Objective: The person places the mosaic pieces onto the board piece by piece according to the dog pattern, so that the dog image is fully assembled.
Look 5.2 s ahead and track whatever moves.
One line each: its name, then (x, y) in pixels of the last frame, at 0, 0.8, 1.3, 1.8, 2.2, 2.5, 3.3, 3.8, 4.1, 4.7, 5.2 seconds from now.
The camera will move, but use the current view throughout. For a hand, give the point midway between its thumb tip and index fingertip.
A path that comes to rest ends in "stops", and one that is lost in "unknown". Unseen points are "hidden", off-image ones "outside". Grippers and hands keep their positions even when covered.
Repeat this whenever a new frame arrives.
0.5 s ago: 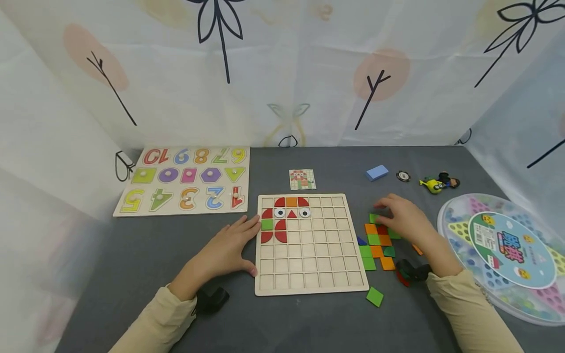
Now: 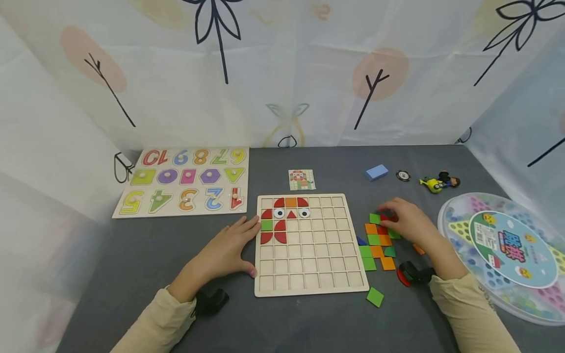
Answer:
red quarter-circle tile: (386, 214) (386, 215) (384, 213) (309, 223) (304, 224) stops
red quarter-circle tile: (394, 222) (394, 222) (394, 222) (394, 222) (394, 222) (394, 222) (394, 222) (392, 219) (335, 228) (305, 236) (306, 235)
right hand: (375, 219) (378, 220) (373, 217) (302, 226) (298, 225) (333, 213) (390, 225) (385, 223) (330, 233) (299, 238) (349, 225)

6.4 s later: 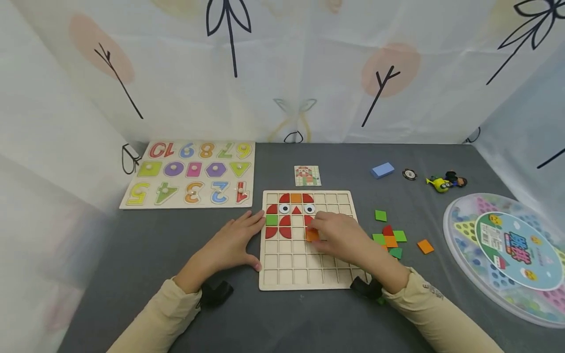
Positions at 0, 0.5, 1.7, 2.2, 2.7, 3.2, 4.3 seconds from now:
orange square tile: (312, 234) (299, 233) stops
light green square tile: (380, 216) (380, 216) (371, 215) (306, 243) (299, 245) stops
light green square tile: (370, 249) (370, 249) (370, 249) (370, 249) (370, 249) (370, 249) (338, 248)
right hand: (309, 237) (293, 237) (363, 220) (301, 247) (304, 244) (368, 250) (332, 253)

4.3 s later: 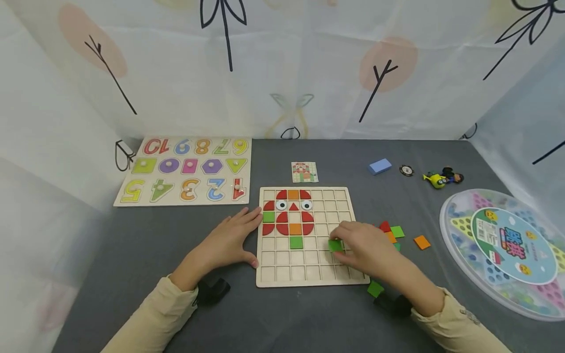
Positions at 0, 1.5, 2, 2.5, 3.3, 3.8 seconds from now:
light green square tile: (335, 245) (297, 255) stops
light green square tile: (375, 289) hidden hidden (375, 289) (310, 272) (298, 272)
right hand: (329, 250) (296, 259) (301, 259) (369, 291) (304, 277) (288, 278)

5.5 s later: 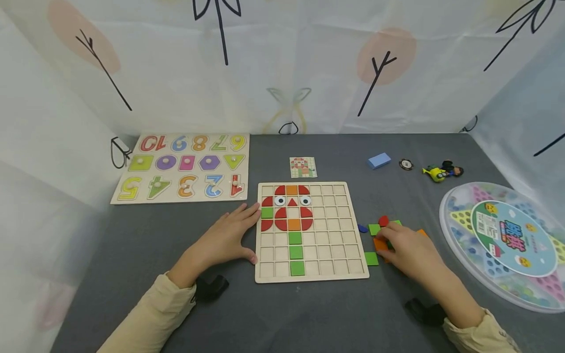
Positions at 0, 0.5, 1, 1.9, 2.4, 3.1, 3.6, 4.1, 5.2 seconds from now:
orange square tile: (380, 244) (348, 236) (309, 238) stops
orange square tile: (388, 233) (388, 233) (388, 233) (389, 232) (377, 233) (310, 252) stops
orange square tile: (389, 256) (389, 256) (389, 256) (389, 256) (389, 256) (389, 256) (389, 256) (389, 256) (322, 236)
right hand: (373, 248) (341, 239) (301, 241) (384, 237) (368, 237) (301, 256) (363, 254) (377, 256) (334, 237)

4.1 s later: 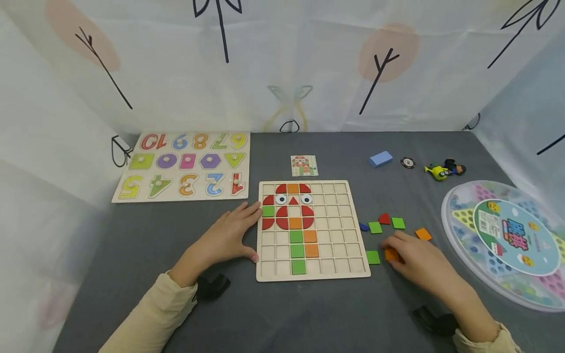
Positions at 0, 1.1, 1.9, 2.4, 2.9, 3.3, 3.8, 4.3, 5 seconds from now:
orange square tile: (391, 255) (324, 235) stops
orange square tile: (423, 234) (423, 234) (419, 232) (334, 247) (325, 250) stops
right hand: (379, 255) (336, 236) (408, 234) (327, 249) (316, 254) (341, 236) (373, 222) (388, 224) (391, 242)

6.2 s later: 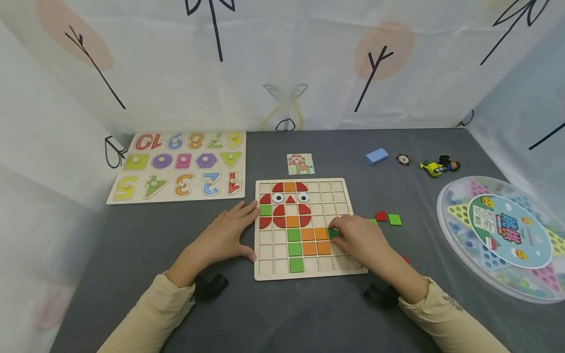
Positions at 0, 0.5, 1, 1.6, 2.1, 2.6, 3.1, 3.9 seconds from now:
light green square tile: (395, 220) (395, 220) (394, 220) (348, 247) (338, 247) stops
light green square tile: (370, 254) (370, 254) (370, 254) (370, 254) (370, 254) (370, 254) (364, 253) (341, 262)
right hand: (328, 235) (379, 215) (389, 221) (343, 249) (334, 252) (369, 257) (358, 258) (342, 258)

